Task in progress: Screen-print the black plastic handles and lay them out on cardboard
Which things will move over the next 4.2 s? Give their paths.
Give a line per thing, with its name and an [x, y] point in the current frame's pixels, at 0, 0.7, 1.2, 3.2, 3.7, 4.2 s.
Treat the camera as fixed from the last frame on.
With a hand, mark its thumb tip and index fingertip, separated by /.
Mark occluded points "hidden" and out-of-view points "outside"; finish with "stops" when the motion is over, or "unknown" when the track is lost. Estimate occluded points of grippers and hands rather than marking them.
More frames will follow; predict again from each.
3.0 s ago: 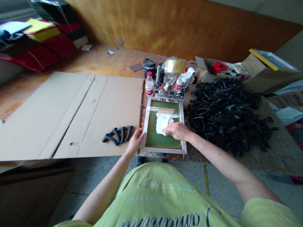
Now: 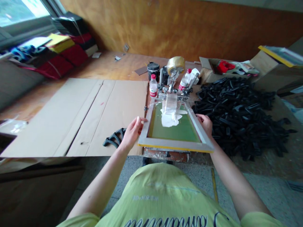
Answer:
yellow-edged screen printing frame: [172, 124] [168, 127] [169, 127] [194, 83] stops
wooden squeegee: [171, 103] [172, 131] [168, 115] hidden hidden hidden
black plastic handle: [124, 131] [124, 131] [124, 131] [124, 131] [130, 136] [129, 134]
black plastic handle: hidden hidden hidden [200, 126] [174, 127] [171, 127]
left hand: [140, 118]/[147, 119] [149, 133]/[148, 129] [150, 131]/[147, 127] [115, 142]/[111, 149] [129, 140]/[122, 137] [129, 138]/[122, 138]
right hand: [195, 117]/[192, 113] [174, 132]/[171, 132] [170, 120]/[168, 112] [201, 124]/[200, 120] [179, 128]/[180, 126] [176, 129]/[175, 129]

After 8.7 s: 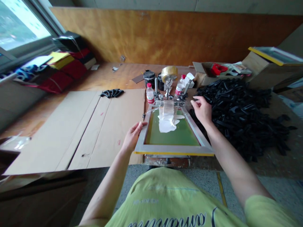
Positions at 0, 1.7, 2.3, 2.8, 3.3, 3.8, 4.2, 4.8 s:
yellow-edged screen printing frame: [171, 130] [182, 95] [170, 131] [166, 133] [165, 133] [172, 120] [176, 95] [176, 95]
wooden squeegee: [168, 108] [168, 108] [168, 108] [168, 132] [168, 139] [167, 104] stops
black plastic handle: hidden [172, 132] hidden hidden hidden [170, 137] [169, 133] [150, 137]
left hand: [143, 124]/[147, 124] [132, 138]/[129, 142] [142, 126]/[147, 127] [149, 139]/[148, 136] [149, 139]/[148, 137] [134, 114]/[144, 115] [146, 115]/[149, 114] unknown
right hand: [188, 104]/[189, 100] [178, 135]/[172, 129] [187, 120]/[187, 117] [170, 134]/[168, 135] [170, 139]/[166, 138] [187, 110]/[188, 109] [171, 133]/[173, 133] [231, 120]/[225, 120]

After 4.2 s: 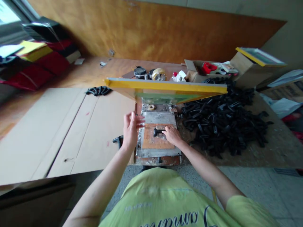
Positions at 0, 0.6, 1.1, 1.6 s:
yellow-edged screen printing frame: [165, 91] [165, 91] [165, 91] [157, 130]
black plastic handle: [160, 132] [139, 138] [111, 145] [111, 145]
black plastic handle: hidden [221, 120] [163, 133] hidden
right hand: [163, 132]/[165, 132] [220, 117]/[214, 117] [165, 133]/[160, 131] [182, 120]/[182, 120]

